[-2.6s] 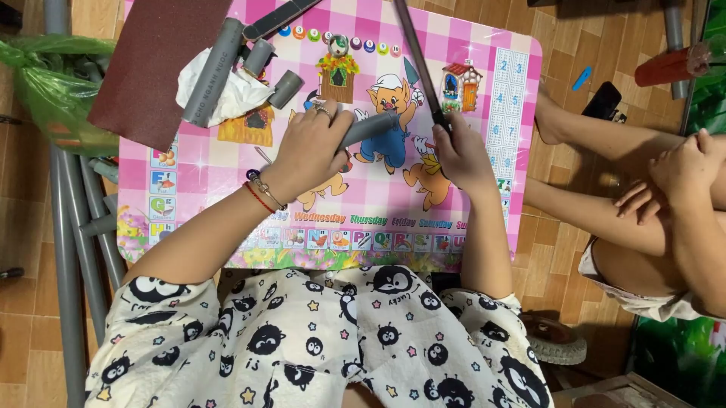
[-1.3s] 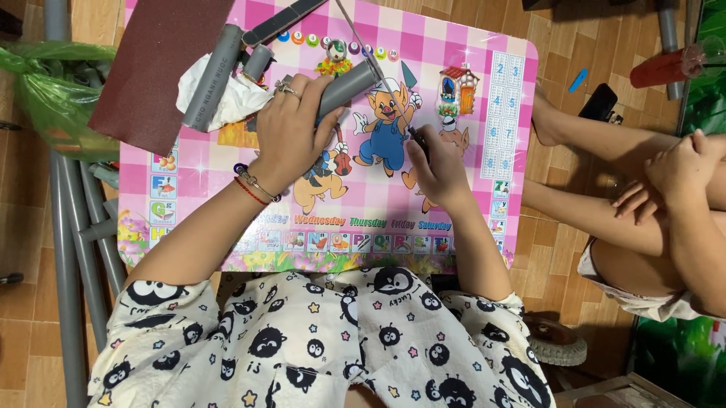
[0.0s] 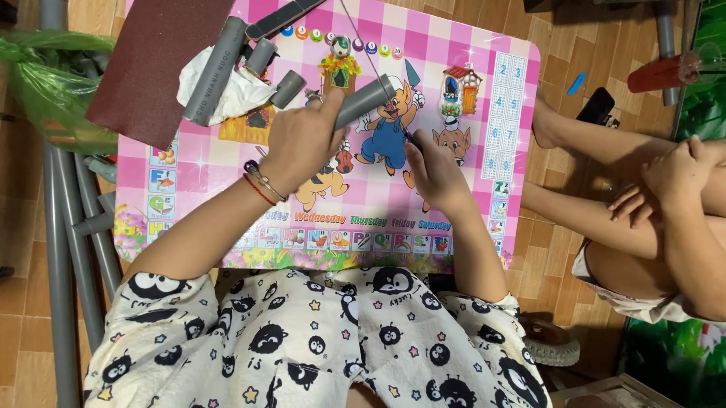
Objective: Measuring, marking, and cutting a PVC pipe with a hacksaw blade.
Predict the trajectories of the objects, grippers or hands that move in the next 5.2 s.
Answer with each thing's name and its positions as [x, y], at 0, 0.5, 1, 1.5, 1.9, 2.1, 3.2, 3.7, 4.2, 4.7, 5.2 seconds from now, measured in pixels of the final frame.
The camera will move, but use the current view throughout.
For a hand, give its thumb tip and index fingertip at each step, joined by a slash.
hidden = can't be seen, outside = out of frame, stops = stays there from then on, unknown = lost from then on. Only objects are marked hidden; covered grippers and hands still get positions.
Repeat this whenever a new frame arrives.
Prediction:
short grey PVC pipe: [354, 104] [328, 75] [320, 76] [323, 75] [329, 83] [331, 85] [323, 80] [323, 67] [323, 67] [341, 84] [345, 97]
small hacksaw with black handle: [375, 75] [365, 71] [372, 87] [371, 87] [374, 90] [373, 85] [371, 77] [419, 62] [422, 65] [506, 70] [526, 77]
left hand: [342, 128]/[337, 106] [314, 101]/[305, 79] [305, 103]/[299, 79] [307, 105]/[301, 80] [313, 108]/[310, 85] [324, 114]/[322, 90] [315, 104]/[311, 81] [307, 90]/[302, 55] [306, 93]/[301, 55] [317, 103]/[325, 73] [326, 112]/[335, 82]
right hand: [406, 144]/[409, 160] [416, 150]/[420, 161] [416, 152]/[419, 168] [415, 153]/[418, 165] [420, 150]/[426, 166] [418, 145]/[426, 160] [421, 143]/[430, 153] [443, 130]/[446, 141] [442, 133]/[442, 144] [505, 100]/[482, 122] [518, 101]/[497, 108]

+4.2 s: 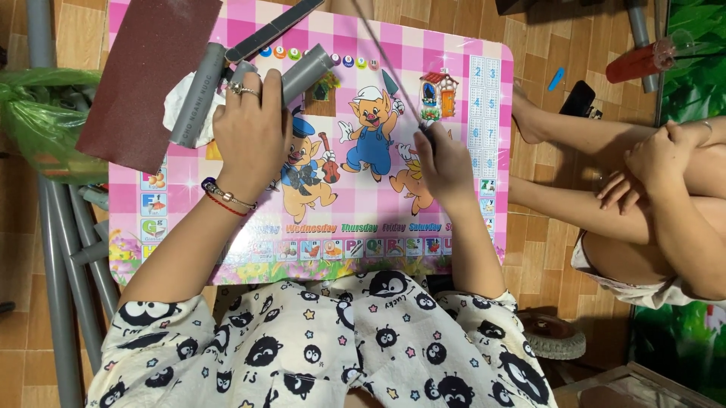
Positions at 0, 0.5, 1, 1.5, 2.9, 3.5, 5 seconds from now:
short grey PVC pipe: [295, 79] [315, 95] [320, 107] [318, 104] [321, 110] [332, 128] [329, 142]
small hacksaw with black handle: [391, 70] [472, 68] [497, 74] [337, 98] [491, 75] [343, 108] [314, 144]
left hand: [281, 106]/[272, 69] [293, 115]/[297, 85] [303, 122]/[308, 93] [319, 121]/[306, 95] [315, 129]/[309, 101] [340, 156]/[334, 117] [359, 156]/[338, 145]
right hand: [418, 134]/[419, 145] [475, 98]/[455, 121] [491, 98]/[472, 106] [396, 144]/[405, 146] [494, 91]/[475, 102] [394, 143]/[402, 145] [389, 165]/[396, 162]

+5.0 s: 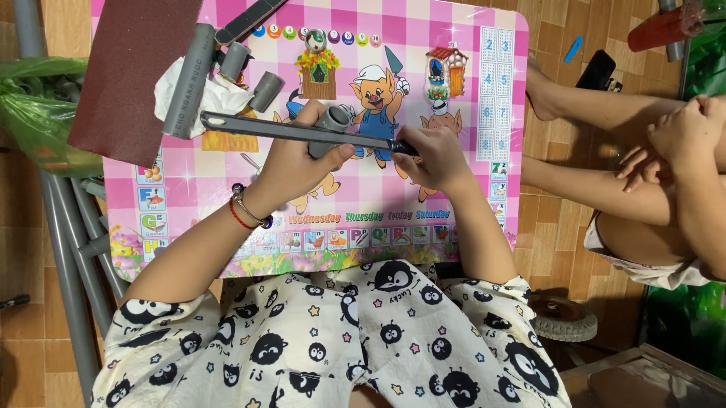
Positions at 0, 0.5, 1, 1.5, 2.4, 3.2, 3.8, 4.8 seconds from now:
short grey PVC pipe: [327, 131] [329, 136] [331, 136] [334, 137] [338, 106] [336, 108] [345, 88] [320, 95]
small hacksaw with black handle: [312, 134] [312, 137] [310, 138] [316, 137] [326, 81] [331, 77] [372, 44] [356, 65]
left hand: [358, 146]/[337, 134] [358, 143]/[339, 140] [357, 144]/[337, 145] [371, 182]/[343, 143] [348, 129]/[340, 122] [333, 124]/[319, 121] [283, 124]/[316, 111] [375, 305]/[420, 312]
right hand: [391, 154]/[399, 150] [392, 156]/[399, 151] [391, 156]/[398, 150] [393, 152]/[400, 145] [404, 126]/[416, 129] [409, 123]/[419, 129] [419, 111]/[415, 139] [398, 116]/[403, 136]

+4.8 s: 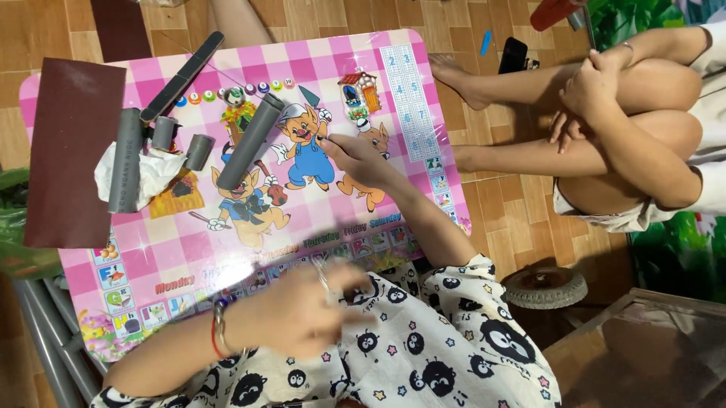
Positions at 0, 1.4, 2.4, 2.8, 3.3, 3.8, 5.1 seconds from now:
short grey PVC pipe: [250, 143] [240, 160] [246, 156] [242, 158] [246, 157] [249, 155] [298, 164]
small hacksaw with black handle: [276, 110] [253, 109] [243, 134] [241, 134] [246, 135] [262, 110] [335, 100]
left hand: [330, 321]/[371, 316] [225, 156]/[226, 151] [234, 158]/[230, 159] [246, 169]/[231, 160] [250, 173]/[234, 160] [252, 173]/[235, 158] [295, 173]/[289, 150]
right hand: [325, 145]/[337, 161] [308, 151]/[325, 174] [302, 165]/[310, 163] [304, 165]/[311, 164] [303, 171]/[310, 164] [313, 151]/[314, 158] [362, 146]/[369, 145]

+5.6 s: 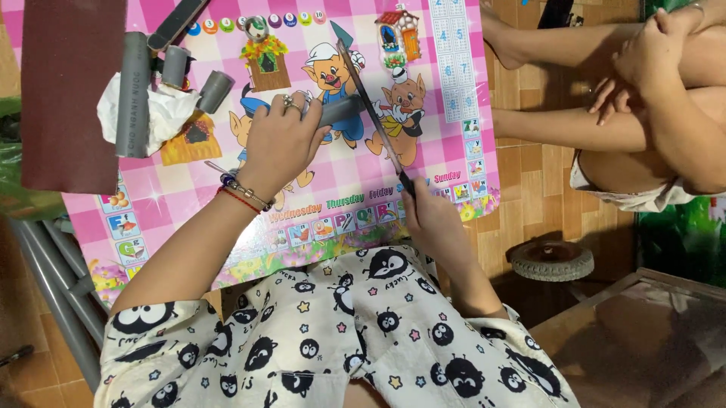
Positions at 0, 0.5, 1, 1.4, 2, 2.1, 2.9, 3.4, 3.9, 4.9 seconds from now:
small hacksaw with black handle: [373, 116] [367, 104] [366, 113] [351, 96] [361, 100] [359, 101] stops
right hand: [404, 193]/[409, 196] [399, 190]/[402, 194] [397, 192]/[400, 195] [380, 178]/[386, 182] [390, 182]/[391, 183] [388, 181]/[389, 184] [382, 180]/[388, 172] stops

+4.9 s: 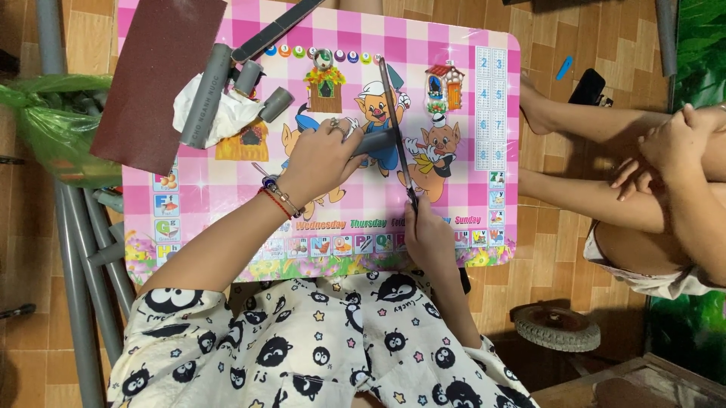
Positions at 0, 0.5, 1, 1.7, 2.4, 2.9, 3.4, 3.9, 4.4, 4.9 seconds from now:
short grey PVC pipe: [366, 143] [371, 141] [370, 143] [373, 147] [374, 151] [375, 152] [377, 154] [379, 160] [383, 161] [395, 158]
small hacksaw with black handle: [398, 135] [401, 133] [401, 136] [402, 131] [396, 111] [401, 130] [400, 127] [407, 129] [412, 131] [406, 122]
left hand: [364, 153]/[361, 132] [366, 151]/[363, 130] [366, 151]/[362, 133] [370, 155]/[363, 137] [372, 159]/[362, 142] [372, 161]/[362, 145] [374, 162]/[363, 145] [379, 168]/[368, 152] [383, 168]/[369, 152] [391, 170]/[386, 150]
right hand: [407, 206]/[413, 206] [415, 205]/[423, 205] [413, 207]/[419, 214] [409, 201]/[416, 214] [404, 177]/[414, 189] [410, 197]/[423, 208] [408, 196]/[423, 197] [408, 194]/[423, 203] [413, 195]/[424, 204] [411, 192]/[420, 196]

